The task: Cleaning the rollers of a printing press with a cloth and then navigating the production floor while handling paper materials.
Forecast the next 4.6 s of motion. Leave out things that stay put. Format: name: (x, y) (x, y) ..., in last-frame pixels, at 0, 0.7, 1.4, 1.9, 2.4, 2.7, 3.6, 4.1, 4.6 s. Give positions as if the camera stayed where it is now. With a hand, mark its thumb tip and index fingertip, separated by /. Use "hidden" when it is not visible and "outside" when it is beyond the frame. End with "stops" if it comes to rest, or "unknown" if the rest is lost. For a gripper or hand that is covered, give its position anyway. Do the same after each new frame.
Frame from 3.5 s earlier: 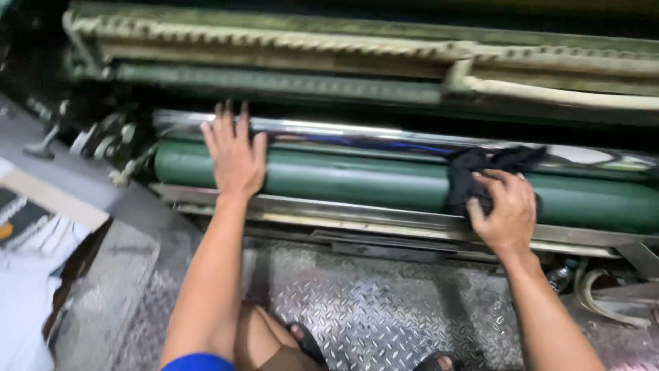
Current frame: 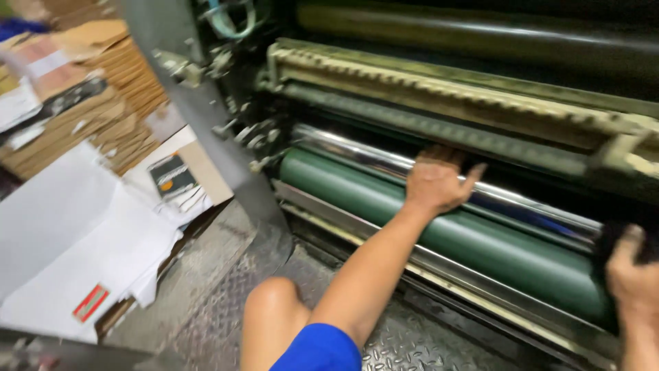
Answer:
black cleaning cloth: (616, 250) (642, 252) hidden hidden (617, 234) (642, 302) (638, 299) (643, 299) outside
left hand: (485, 170)/(465, 154) (483, 171)/(466, 158) (489, 171)/(471, 150) (490, 172)/(471, 153) (486, 177)/(454, 179) (482, 183)/(459, 167) (475, 192)/(448, 190) (466, 189)/(450, 191) (474, 189)/(462, 185)
right hand: (635, 256)/(641, 250) (636, 250)/outside unknown

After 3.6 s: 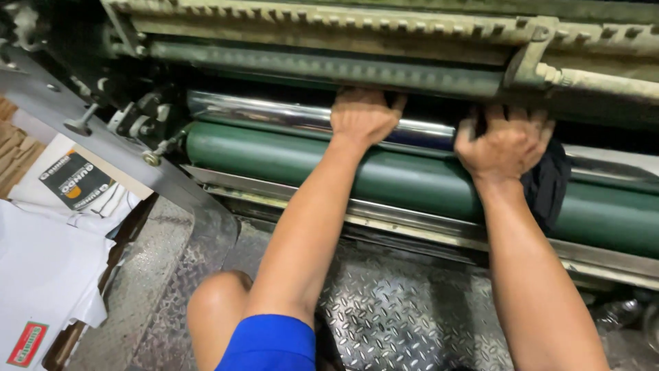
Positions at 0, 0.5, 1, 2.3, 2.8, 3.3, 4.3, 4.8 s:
black cleaning cloth: (548, 180) (552, 179) (574, 222) outside outside outside (434, 224) (367, 202)
left hand: (403, 101)/(378, 103) (394, 100)/(379, 104) (401, 98)/(390, 95) (339, 177)/(341, 167) unknown
right hand: (477, 125)/(485, 110) (464, 119)/(494, 105) (502, 152)/(523, 144) outside outside outside (418, 229)/(422, 211) (348, 205)/(348, 189)

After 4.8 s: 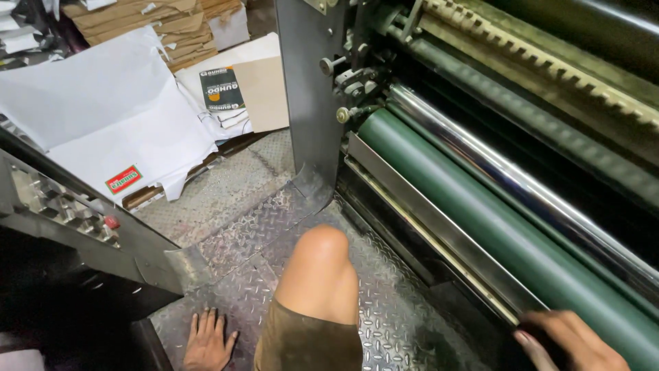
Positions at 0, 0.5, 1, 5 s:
black cleaning cloth: (546, 345) (507, 249) (496, 269) hidden
left hand: (235, 332)/(219, 311) (239, 332)/(222, 307) (240, 326)/(226, 300) (242, 347)/(218, 341)
right hand: (518, 332)/(524, 316) (455, 267)/(462, 241) (488, 282)/(464, 266) unknown

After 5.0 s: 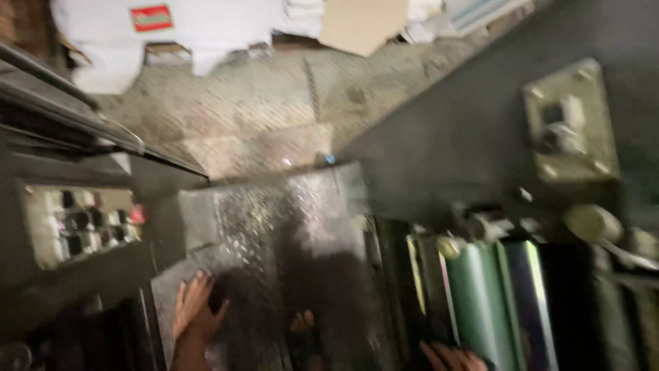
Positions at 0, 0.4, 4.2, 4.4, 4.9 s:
black cleaning cloth: hidden outside (477, 342) (546, 343) outside
left hand: (228, 302)/(214, 278) (295, 288)/(284, 269) unknown

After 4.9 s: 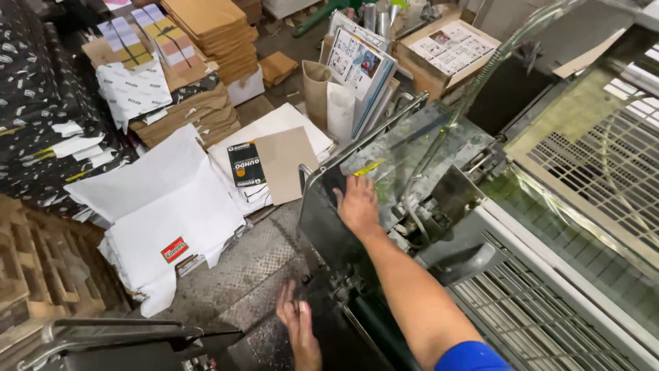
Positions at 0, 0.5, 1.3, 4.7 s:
black cleaning cloth: (332, 188) (337, 189) (347, 183) (386, 241)
left hand: (300, 301)/(291, 284) (336, 247)/(331, 236) (194, 230)/(174, 224) (272, 260)/(274, 242)
right hand: (336, 187)/(347, 175) (344, 196)/(351, 181) (355, 188)/(363, 177) (385, 255)/(404, 243)

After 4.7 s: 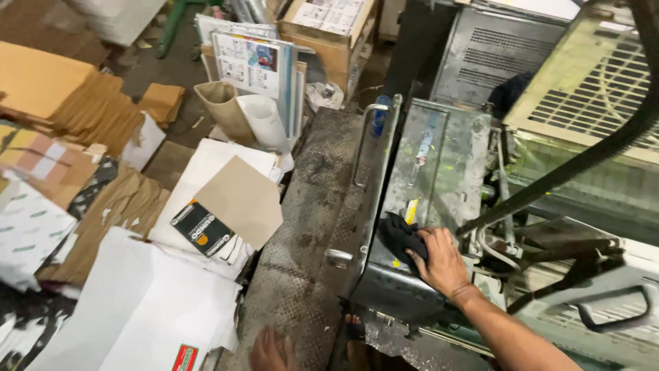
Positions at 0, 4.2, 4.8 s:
black cleaning cloth: (402, 239) hidden (274, 226)
left hand: (306, 330)/(293, 310) (239, 281)/(237, 275) unknown

